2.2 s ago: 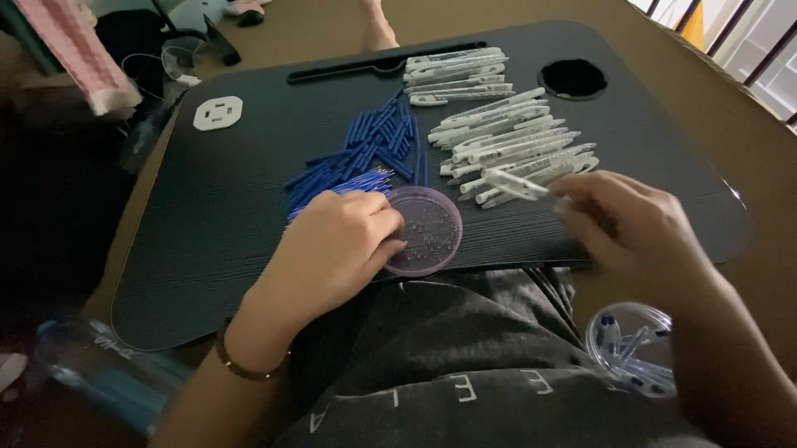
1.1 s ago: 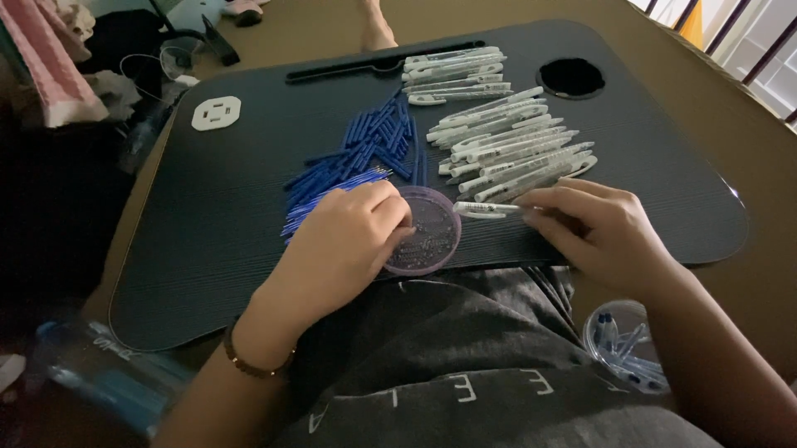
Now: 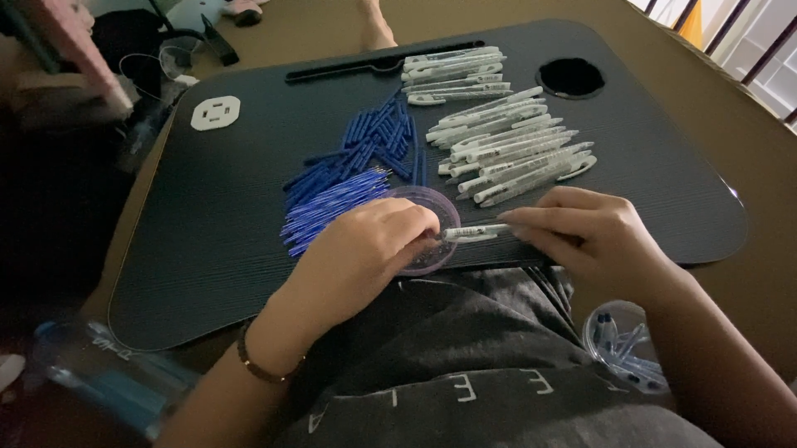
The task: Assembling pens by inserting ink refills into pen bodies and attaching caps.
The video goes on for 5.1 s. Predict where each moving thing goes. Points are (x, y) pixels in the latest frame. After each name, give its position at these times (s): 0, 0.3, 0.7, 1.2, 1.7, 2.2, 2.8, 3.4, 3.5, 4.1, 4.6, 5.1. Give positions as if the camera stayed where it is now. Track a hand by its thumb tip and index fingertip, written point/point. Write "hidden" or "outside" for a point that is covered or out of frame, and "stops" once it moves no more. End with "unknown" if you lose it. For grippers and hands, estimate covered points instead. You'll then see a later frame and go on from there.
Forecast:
clear pen barrel with white clip: (501, 230) (502, 233) (510, 221) (555, 185) (548, 185) (546, 185) (530, 199) (509, 214) (508, 214) (508, 216) (508, 217) (505, 225)
thin blue ink refill: hidden hidden hidden hidden hidden hidden (349, 183) (406, 220) (406, 220) (406, 217) (409, 220) (430, 233)
left hand: (431, 247)/(433, 235) (444, 255)/(446, 227) (437, 243)/(446, 194) (355, 210)/(357, 204) (304, 245)/(307, 246) (307, 235)/(307, 234) (306, 214)/(302, 212) (361, 226)/(351, 235) (360, 231)/(357, 231) (360, 227)/(359, 224) (366, 230)/(359, 230) (387, 247)/(402, 228)
right hand: (525, 237)/(510, 225) (524, 241)/(508, 226) (536, 229)/(521, 218) (549, 211)/(549, 202) (545, 215)/(544, 203) (544, 215)/(542, 203) (538, 220)/(534, 208) (529, 225)/(522, 210) (529, 226)/(522, 210) (528, 224)/(522, 213) (529, 225)/(522, 211) (523, 233)/(520, 220)

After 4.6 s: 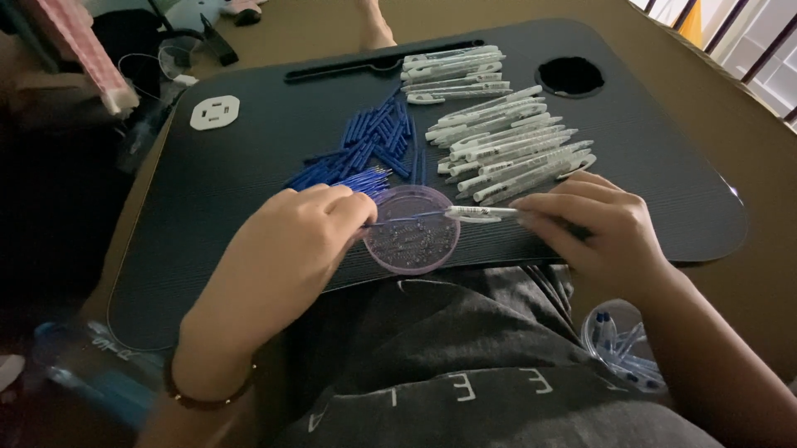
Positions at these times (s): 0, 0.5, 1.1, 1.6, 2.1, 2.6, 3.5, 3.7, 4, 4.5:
clear pen barrel with white clip: (508, 215) (506, 223) (543, 184) (532, 191) (515, 204) (512, 219) (504, 249) (507, 259) (505, 265) (512, 257)
thin blue ink refill: (408, 218) (430, 230) hidden hidden hidden hidden hidden hidden hidden hidden
dark blue pen plunger: hidden hidden hidden (294, 187) (381, 192) (423, 215) (479, 249) (482, 258) (473, 262) (463, 254)
left hand: (365, 227)/(358, 228) (386, 245)/(402, 225) (312, 168)/(312, 154) (282, 194)/(280, 191) (361, 210)/(365, 193) (394, 227)/(400, 215) (438, 251)/(441, 238) (447, 260)/(453, 247) (447, 272)/(451, 249) (440, 268)/(443, 252)
right hand: (529, 223)/(523, 209) (523, 231)/(520, 218) (546, 213)/(543, 197) (542, 217)/(538, 200) (538, 222)/(527, 207) (535, 229)/(521, 219) (540, 249)/(536, 252) (536, 264)/(536, 264) (530, 274)/(528, 260) (541, 265)/(538, 263)

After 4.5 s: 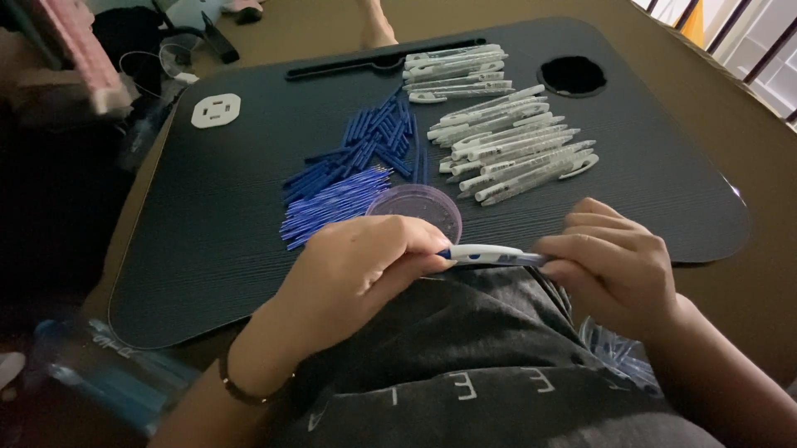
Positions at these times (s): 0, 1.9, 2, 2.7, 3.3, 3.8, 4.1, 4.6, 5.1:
clear pen barrel with white clip: hidden hidden hidden (538, 209) (550, 224) (622, 196) (628, 148) (525, 211) (518, 221)
small metal spring: hidden hidden hidden hidden hidden hidden hidden (420, 224) (434, 233)
clear pen barrel with white clip: hidden hidden hidden (520, 203) (532, 209) (544, 202) stops
clear pen barrel with white clip: hidden hidden hidden (520, 191) (532, 196) stops
left hand: (441, 268)/(443, 252) (417, 260)/(397, 250) (416, 259)/(395, 246) (415, 251)/(393, 236) (413, 240)/(393, 247) (418, 245)/(408, 248) (408, 240)/(405, 247) (398, 228)/(395, 228) (403, 239)/(400, 239)

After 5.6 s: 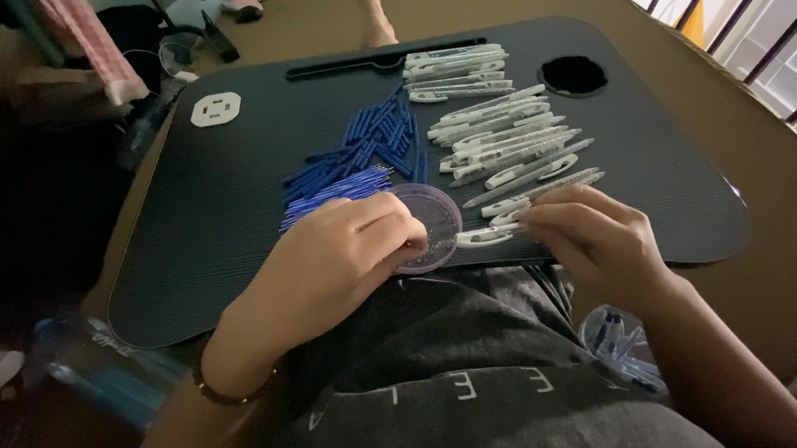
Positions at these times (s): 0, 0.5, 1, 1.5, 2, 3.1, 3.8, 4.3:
clear pen barrel with white clip: (513, 231) (513, 230) (516, 230) (545, 196) (578, 178) (574, 180) (572, 180) (537, 201)
thin blue ink refill: hidden hidden hidden hidden hidden hidden (343, 183) (407, 203)
small metal spring: (436, 241) (448, 228) (452, 231) hidden hidden hidden hidden hidden
left hand: (416, 254)/(414, 246) (429, 246)/(429, 254) (433, 253)/(436, 265) (409, 232)/(402, 238) (383, 232)/(378, 224) (313, 225)/(302, 230) (309, 204)/(297, 212) (363, 223)/(362, 212)
right hand: (533, 234)/(527, 221) (527, 240)/(525, 222) (531, 235)/(532, 223) (549, 215)/(557, 196) (553, 207)/(570, 199) (549, 208)/(564, 194) (547, 208)/(562, 197) (546, 206)/(548, 192)

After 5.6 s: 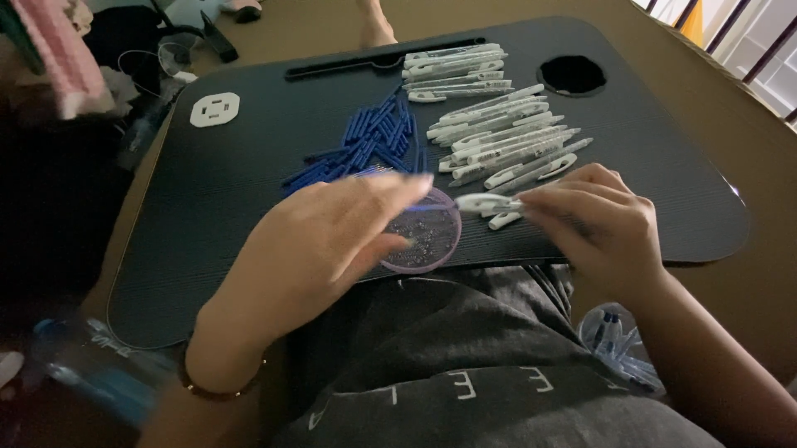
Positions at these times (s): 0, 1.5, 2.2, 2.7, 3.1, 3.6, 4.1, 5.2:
clear pen barrel with white clip: (516, 205) (510, 201) (509, 217) (512, 223) (518, 227) (519, 240) (518, 238) (515, 227)
dark blue pen plunger: hidden (363, 185) (405, 209) (415, 223) (423, 229) (421, 245) (342, 198) (421, 237)
left hand: (366, 233)/(375, 217) (346, 198)/(346, 192) (378, 222)/(380, 203) (399, 231)/(409, 206) (405, 239)/(414, 216) (426, 257)/(432, 244) (356, 209)/(372, 197) (407, 245)/(406, 249)
right hand: (538, 213)/(535, 200) (529, 222)/(527, 206) (522, 230)/(518, 217) (526, 230)/(524, 220) (532, 234)/(526, 221) (530, 248)/(523, 236) (529, 248)/(524, 236) (528, 239)/(523, 223)

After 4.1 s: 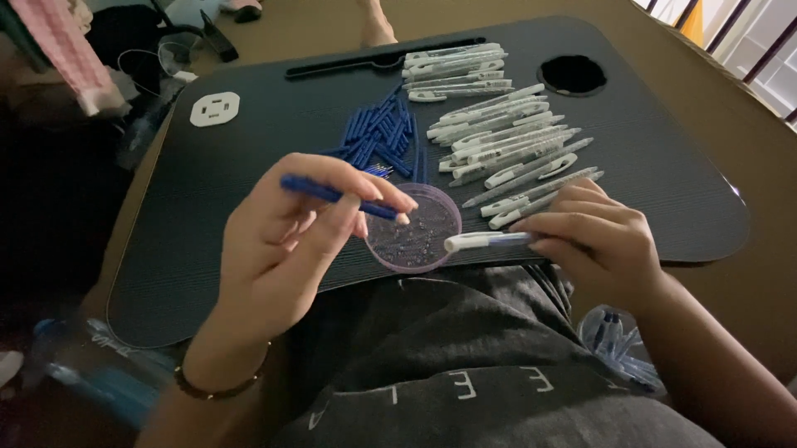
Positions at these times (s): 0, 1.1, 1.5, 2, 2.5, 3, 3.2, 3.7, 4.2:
clear pen barrel with white clip: (518, 238) (515, 227) (515, 233) (514, 242) (530, 227) (524, 242) (527, 244) (526, 231) (529, 242)
dark blue pen plunger: (341, 198) (420, 237) (420, 236) (432, 245) (438, 221) (427, 228) (430, 229) (426, 226) (432, 239)
left hand: (355, 209)/(371, 197) (407, 245)/(405, 249) (411, 246)/(408, 246) (424, 254)/(419, 255) (411, 235)/(410, 219) (397, 233)/(388, 222) (400, 235)/(389, 221) (395, 232)/(385, 227) (406, 243)/(390, 254)
right hand: (528, 247)/(524, 235) (528, 239)/(522, 223) (525, 241)/(521, 226) (527, 245)/(526, 237) (546, 234)/(530, 223) (551, 254)/(556, 253) (590, 239)/(598, 276) (585, 235)/(601, 237) (607, 232)/(626, 252)

